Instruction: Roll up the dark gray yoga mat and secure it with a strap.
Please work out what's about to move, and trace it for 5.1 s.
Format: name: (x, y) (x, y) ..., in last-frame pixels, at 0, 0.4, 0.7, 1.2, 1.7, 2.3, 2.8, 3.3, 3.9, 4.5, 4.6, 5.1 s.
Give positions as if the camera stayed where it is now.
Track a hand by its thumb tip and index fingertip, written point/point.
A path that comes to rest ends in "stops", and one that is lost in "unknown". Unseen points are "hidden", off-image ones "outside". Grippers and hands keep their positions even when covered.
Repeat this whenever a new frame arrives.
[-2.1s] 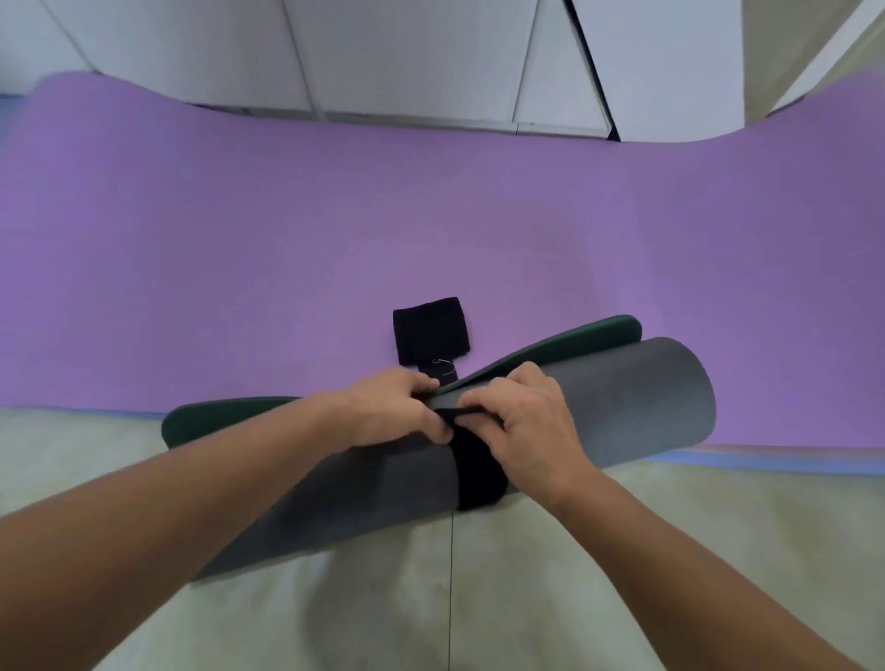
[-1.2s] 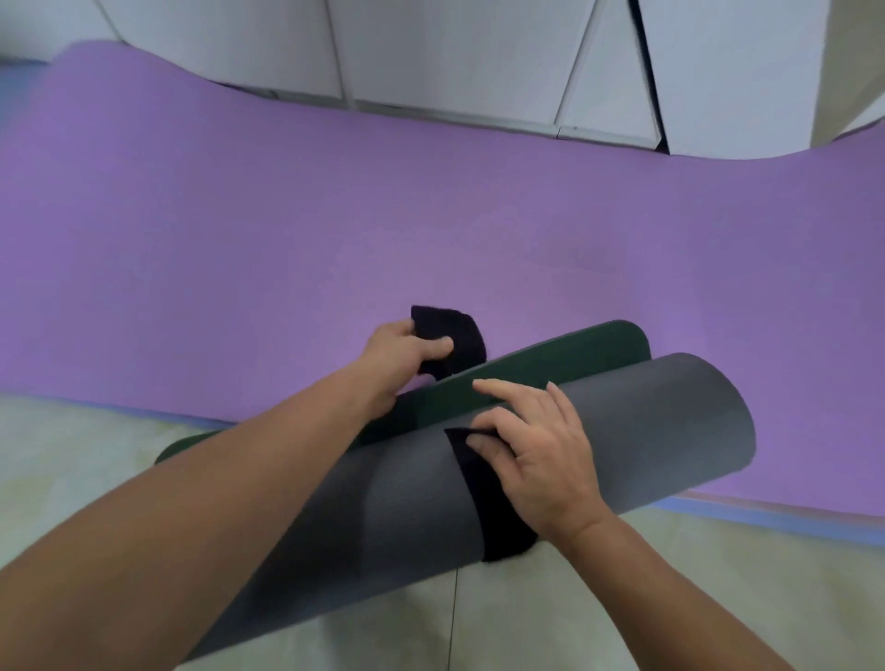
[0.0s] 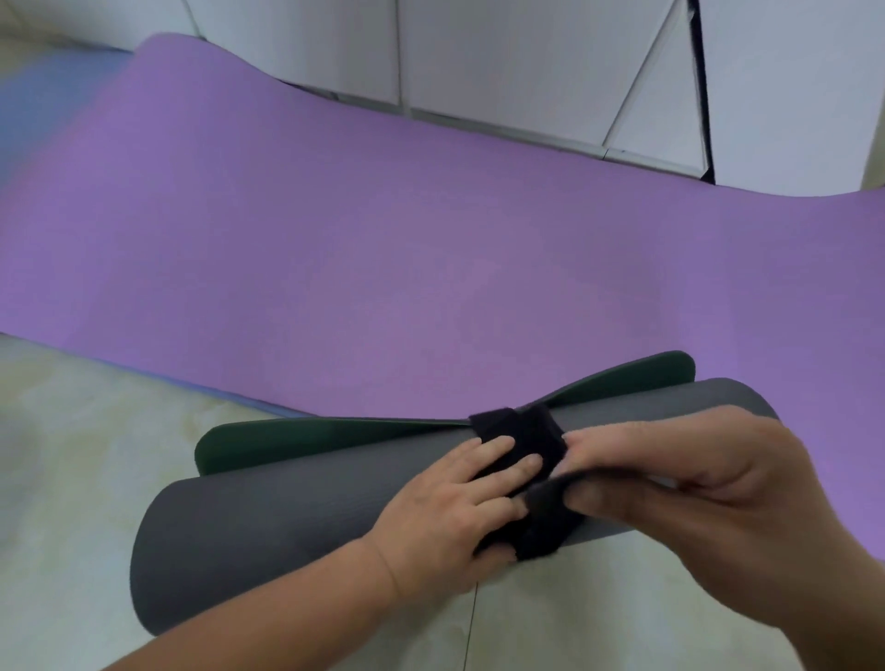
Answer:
dark gray yoga mat with green underside: (449, 491) (453, 512) (448, 507) (450, 524) (450, 537) (455, 522) (562, 549) hidden hidden hidden hidden hidden
wide black strap: (528, 477) (536, 486) (529, 489) (533, 507) (540, 540) (540, 521) (543, 598) hidden hidden hidden hidden hidden
left hand: (519, 538)/(524, 495) (533, 567)/(533, 567) (515, 525)/(490, 478) (520, 570)/(478, 449) (529, 606)/(471, 451) (523, 590)/(493, 449) (608, 599)/(571, 484) unknown
right hand: (571, 491)/(570, 485) (485, 381)/(482, 392) (478, 388)/(484, 405) (484, 371)/(482, 381) (488, 446)/(514, 451) (555, 408)/(578, 406) (740, 442)/(760, 476) unknown

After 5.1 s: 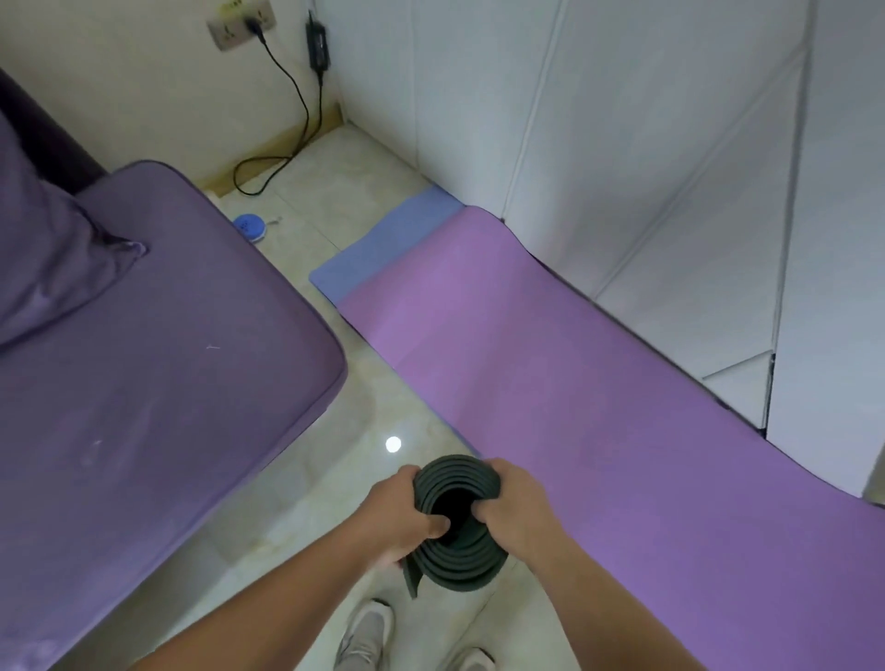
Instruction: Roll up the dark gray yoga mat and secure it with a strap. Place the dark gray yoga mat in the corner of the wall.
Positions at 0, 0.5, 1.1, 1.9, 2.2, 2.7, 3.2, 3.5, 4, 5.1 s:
dark gray yoga mat with green underside: (458, 522) (440, 261) outside outside outside outside outside outside outside hidden
left hand: (448, 519)/(433, 480) (426, 259)/(387, 275) outside outside outside outside outside outside outside outside
right hand: (477, 508)/(472, 473) (475, 254)/(459, 209) outside outside outside outside outside outside outside outside

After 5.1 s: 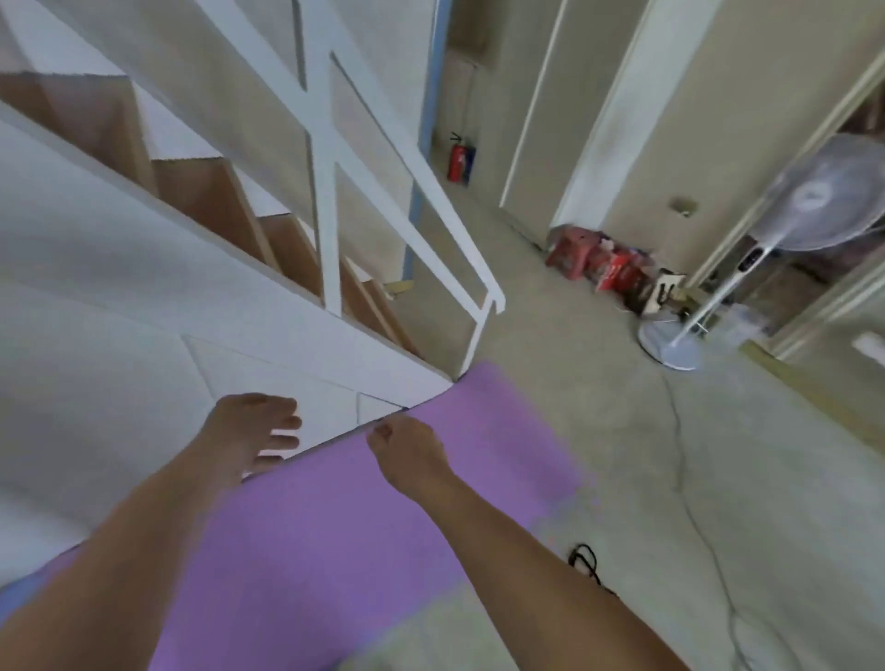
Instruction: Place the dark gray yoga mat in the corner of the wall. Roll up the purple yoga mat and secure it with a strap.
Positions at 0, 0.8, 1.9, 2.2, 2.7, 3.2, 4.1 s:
purple yoga mat: (353, 533) (353, 533) (520, 439) (511, 427) (461, 442) (437, 446) outside
left hand: (294, 410)/(297, 414) (547, 423)/(551, 421) (530, 416)/(537, 407) (524, 400)/(526, 390) (476, 398)/(482, 363) (398, 357)/(377, 316) (323, 578)/(294, 523)
right hand: (375, 430)/(376, 437) (607, 459)/(602, 465) (568, 440)/(563, 436) (563, 430)/(567, 408) (518, 418)/(517, 395) (434, 380)/(443, 307) (371, 551)/(390, 511)

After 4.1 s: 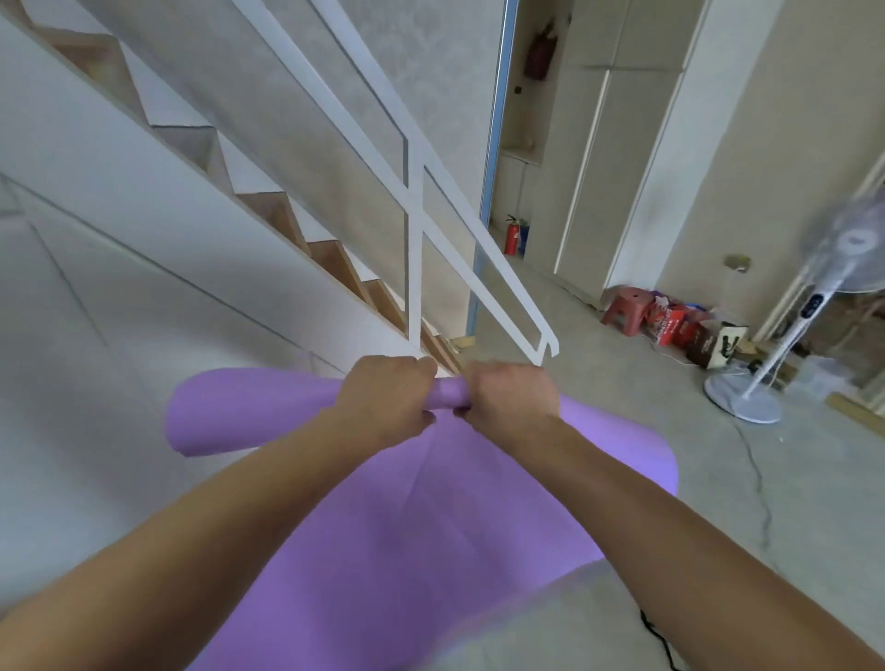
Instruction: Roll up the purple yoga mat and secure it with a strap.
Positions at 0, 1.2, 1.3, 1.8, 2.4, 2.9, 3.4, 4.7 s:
purple yoga mat: (422, 484) (421, 566) (426, 569) (427, 557) (395, 518) (389, 491) (423, 498) (584, 446)
left hand: (437, 403)/(423, 377) (418, 502)/(426, 473) (417, 499)/(422, 476) (427, 512)/(425, 482) (392, 468)/(393, 443) (388, 460)/(390, 426) (434, 475)/(427, 443) (641, 423)/(587, 379)
right hand: (461, 395)/(470, 380) (479, 518)/(472, 503) (476, 532)/(471, 513) (474, 503)/(474, 470) (440, 485)/(445, 451) (446, 465)/(443, 431) (469, 463)/(469, 423) (653, 404)/(613, 339)

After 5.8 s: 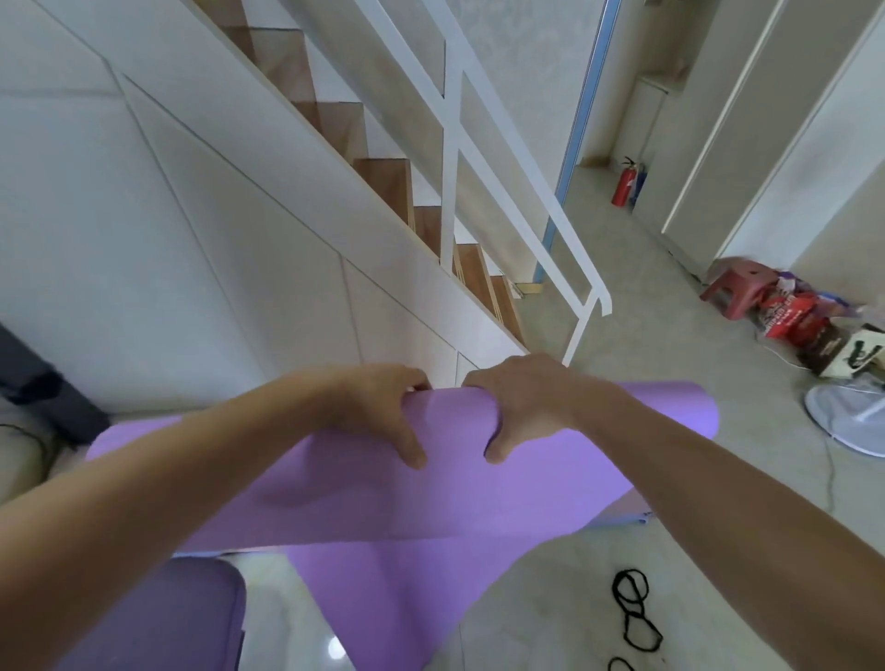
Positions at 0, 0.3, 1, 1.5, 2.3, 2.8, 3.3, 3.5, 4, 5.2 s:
purple yoga mat: (442, 463) (434, 464) (396, 422) (388, 422) (403, 431) (527, 430) (558, 475) (559, 478) (576, 499) (621, 463)
left hand: (419, 472)/(422, 416) (412, 457)/(403, 400) (381, 415)/(376, 373) (371, 413)/(364, 359) (404, 406)/(393, 377) (538, 404)/(556, 414) (584, 443)/(547, 442) (576, 542)/(565, 458) (602, 558)/(555, 447) (599, 555)/(601, 468)
right hand: (490, 462)/(473, 409) (482, 463)/(447, 374) (436, 432)/(401, 320) (431, 429)/(402, 332) (465, 365)/(522, 338) (546, 349)/(541, 357) (561, 392)/(586, 413) (554, 398)/(573, 428) (566, 426)/(596, 445) (623, 424)/(624, 414)

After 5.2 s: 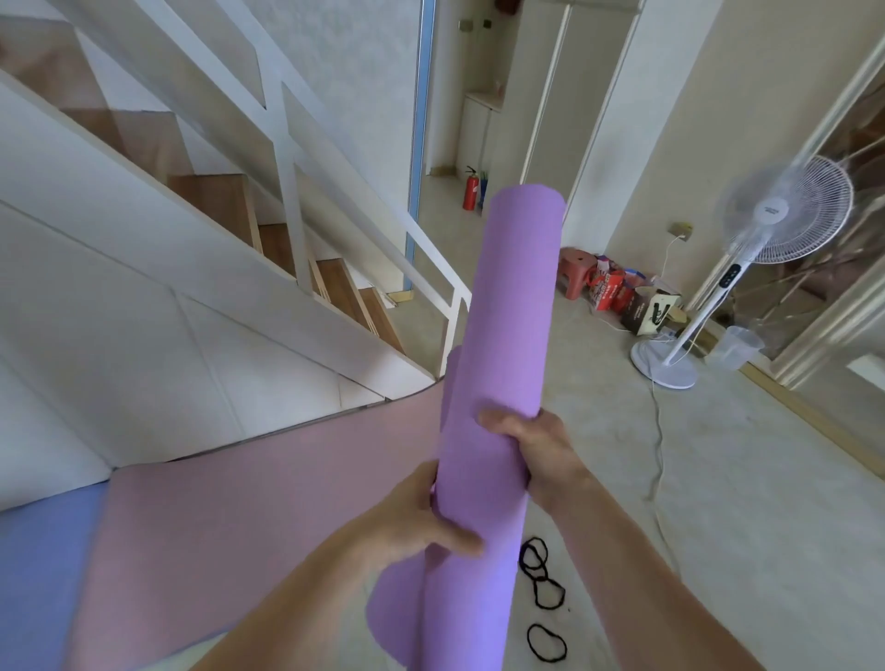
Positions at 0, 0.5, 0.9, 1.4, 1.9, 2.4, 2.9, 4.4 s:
purple yoga mat: (484, 457) (472, 444) (459, 463) (478, 452) (482, 431) (448, 414) (460, 371) (465, 365)
left hand: (476, 552)/(470, 466) (484, 528)/(473, 448) (482, 536)/(443, 453) (484, 527)/(486, 451) (483, 531)/(466, 428) (489, 504)/(434, 412) (462, 467)/(435, 374) (497, 491)/(446, 375)
right hand: (477, 421)/(481, 409) (479, 413)/(460, 409) (432, 424)/(481, 422) (483, 428)/(476, 415) (502, 393)/(486, 380) (425, 404)/(471, 381) (451, 387)/(476, 354) (449, 375)/(497, 336)

